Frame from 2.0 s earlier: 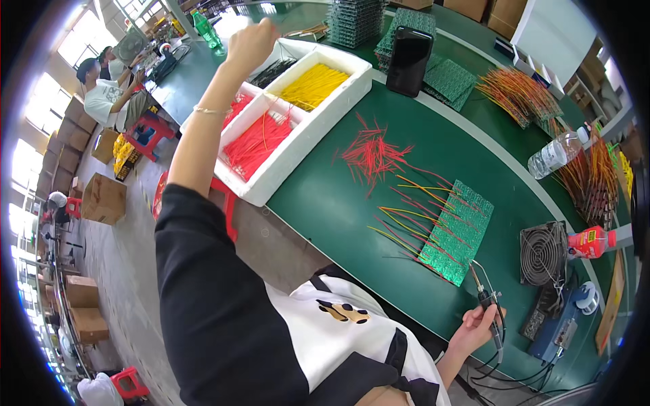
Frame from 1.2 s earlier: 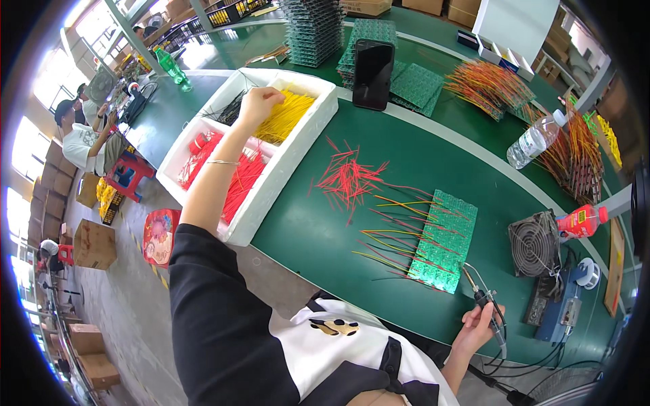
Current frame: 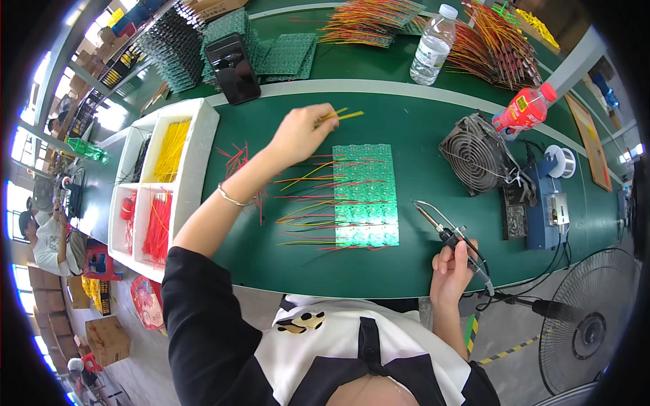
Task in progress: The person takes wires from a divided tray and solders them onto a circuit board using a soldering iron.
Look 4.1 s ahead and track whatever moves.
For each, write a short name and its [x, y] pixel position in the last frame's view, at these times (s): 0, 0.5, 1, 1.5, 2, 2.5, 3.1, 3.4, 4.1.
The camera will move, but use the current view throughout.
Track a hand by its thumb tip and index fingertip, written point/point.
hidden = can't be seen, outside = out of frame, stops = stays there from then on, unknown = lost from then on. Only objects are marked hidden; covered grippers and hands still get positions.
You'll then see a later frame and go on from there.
soldering iron: [453, 242] [452, 228] [456, 190] [451, 192] [453, 194] [450, 192] [444, 179] [432, 175] [427, 187]
bunch of yellow wires: [333, 117] [338, 145] [176, 89] [167, 136] [143, 103] [230, 94] [311, 132] [336, 150] [326, 191]
left hand: [334, 123]/[330, 123] [346, 151]/[348, 153] [190, 97]/[185, 98] [172, 139]/[169, 141] [137, 113]/[131, 112] [233, 116]/[240, 111] [317, 138]/[325, 142] [334, 153]/[331, 158] [340, 181]/[342, 177]
right hand: [465, 243]/[459, 247] [460, 229]/[458, 236] [462, 188]/[461, 192] [455, 188]/[456, 193] [457, 190]/[457, 198] [452, 189]/[454, 196] [453, 175]/[449, 175] [434, 174]/[433, 171] [437, 183]/[443, 189]

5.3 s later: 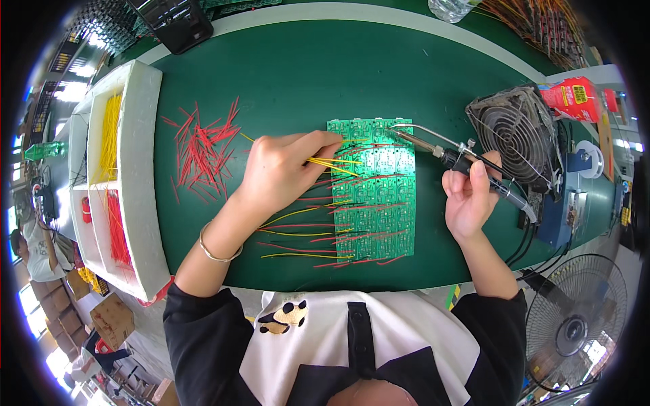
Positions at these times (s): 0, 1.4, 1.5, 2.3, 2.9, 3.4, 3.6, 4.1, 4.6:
soldering iron: [459, 163] [456, 169] [452, 168] [445, 183] [443, 185] [445, 182] [451, 183] [457, 197] [450, 205]
bunch of yellow wires: [317, 161] [318, 179] [324, 182] [323, 177] [331, 184] [331, 186] [331, 188] [321, 208] [327, 199]
left hand: [329, 146]/[335, 139] [297, 166]/[319, 154] [315, 169]/[330, 162] [327, 179]/[332, 169] [328, 186]/[336, 174] [329, 183]/[336, 172] [325, 182]/[338, 171] [318, 200]/[320, 185] [331, 202]/[329, 190]
right hand: [478, 163]/[477, 173] [475, 167]/[467, 170] [471, 167]/[466, 171] [458, 178]/[461, 186] [456, 181]/[461, 188] [460, 177]/[462, 186] [468, 179]/[468, 188] [478, 193]/[473, 200] [468, 200]/[467, 208]

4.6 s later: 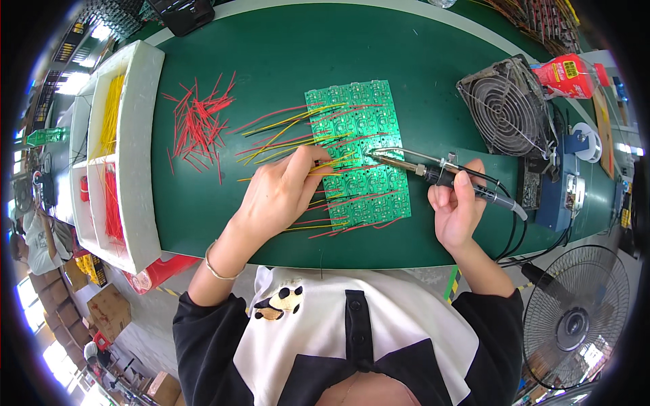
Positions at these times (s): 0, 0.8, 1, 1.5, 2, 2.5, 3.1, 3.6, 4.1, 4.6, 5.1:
soldering iron: [443, 178] [437, 182] [437, 182] [438, 183] [438, 183] [440, 181] [438, 179] [467, 181] [457, 181] [445, 187] [443, 191]
green circuit board panel: [361, 154] [361, 154] [361, 154] [361, 154] [361, 154] [361, 154] [361, 154] [359, 155] [365, 136] stops
bunch of yellow wires: [317, 168] [316, 174] [316, 175] [317, 178] [316, 177] [316, 175] [317, 176] [329, 238] [326, 187] [336, 175] [348, 170]
left hand: [321, 172]/[319, 158] [318, 173]/[318, 167] [321, 174]/[318, 169] [322, 176]/[320, 168] [322, 177]/[320, 167] [323, 176]/[321, 169] [322, 173]/[322, 166] [329, 230]/[320, 222] [331, 191]/[323, 182] [321, 174]/[338, 166] [342, 171]/[346, 167]
right hand: [460, 172]/[460, 181] [452, 178]/[455, 186] [451, 178]/[453, 186] [452, 179]/[454, 185] [453, 176]/[456, 185] [456, 176]/[458, 185] [454, 176]/[457, 184] [484, 177]/[478, 185] [467, 184]/[469, 180] [457, 187]/[461, 194] [457, 191]/[459, 198]

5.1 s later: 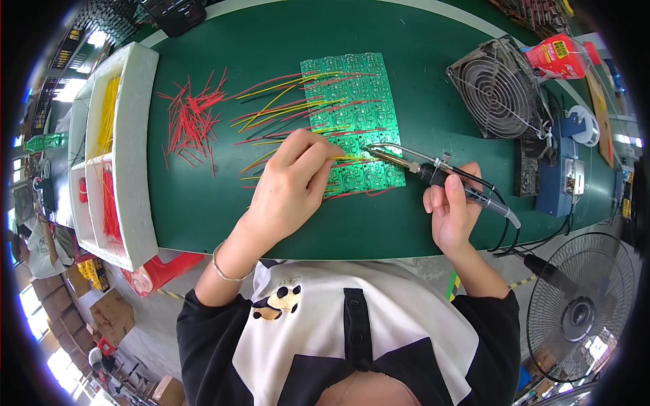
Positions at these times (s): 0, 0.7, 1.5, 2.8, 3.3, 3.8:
soldering iron: [437, 177] [436, 180] [433, 179] [454, 158] [453, 149] hidden
left hand: [332, 160]/[336, 155] [332, 164]/[332, 156] [334, 164]/[328, 159] [137, 349]/[140, 344] outside unknown
right hand: [451, 176]/[454, 184] [451, 179]/[453, 186] [447, 177]/[452, 186] [471, 159]/[458, 162] [457, 148]/[446, 155] unknown

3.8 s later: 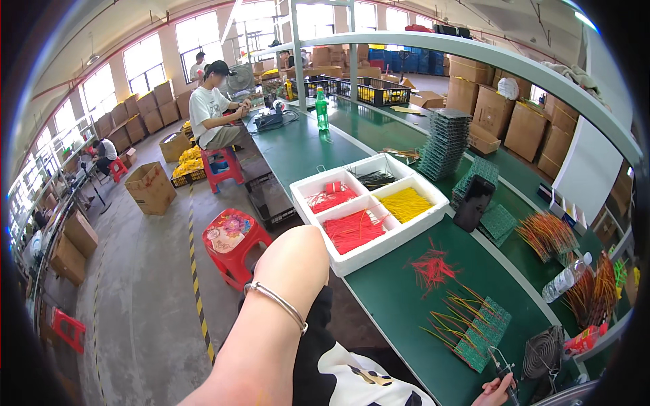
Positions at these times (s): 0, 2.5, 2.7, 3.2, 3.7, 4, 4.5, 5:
soldering iron: hidden [500, 377] [500, 377] [498, 384] [487, 391] [481, 392] stops
bunch of yellow wires: hidden [367, 311] [393, 301] [436, 322] [450, 354] [446, 354] stops

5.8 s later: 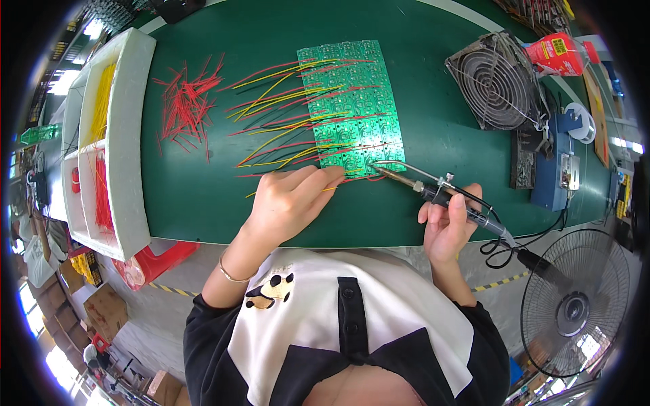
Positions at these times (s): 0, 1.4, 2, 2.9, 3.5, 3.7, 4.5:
soldering iron: [440, 197] [477, 161] [475, 160] [473, 160] [479, 146] [481, 109] [434, 71]
bunch of red wires: hidden hidden [93, 175] [71, 185] [247, 49] [279, 12] [279, 20]
left hand: [330, 182]/[336, 171] [96, 142]/[91, 137] [93, 178]/[96, 183] [68, 181]/[72, 181] [252, 49]/[258, 44] [277, 22]/[294, 22] [278, 27]/[283, 30]
right hand: [462, 192]/[456, 199] [489, 162]/[481, 162] [489, 164]/[482, 164] [487, 163]/[479, 163] [496, 146]/[491, 153] [491, 105]/[487, 110] [440, 64]/[442, 73]

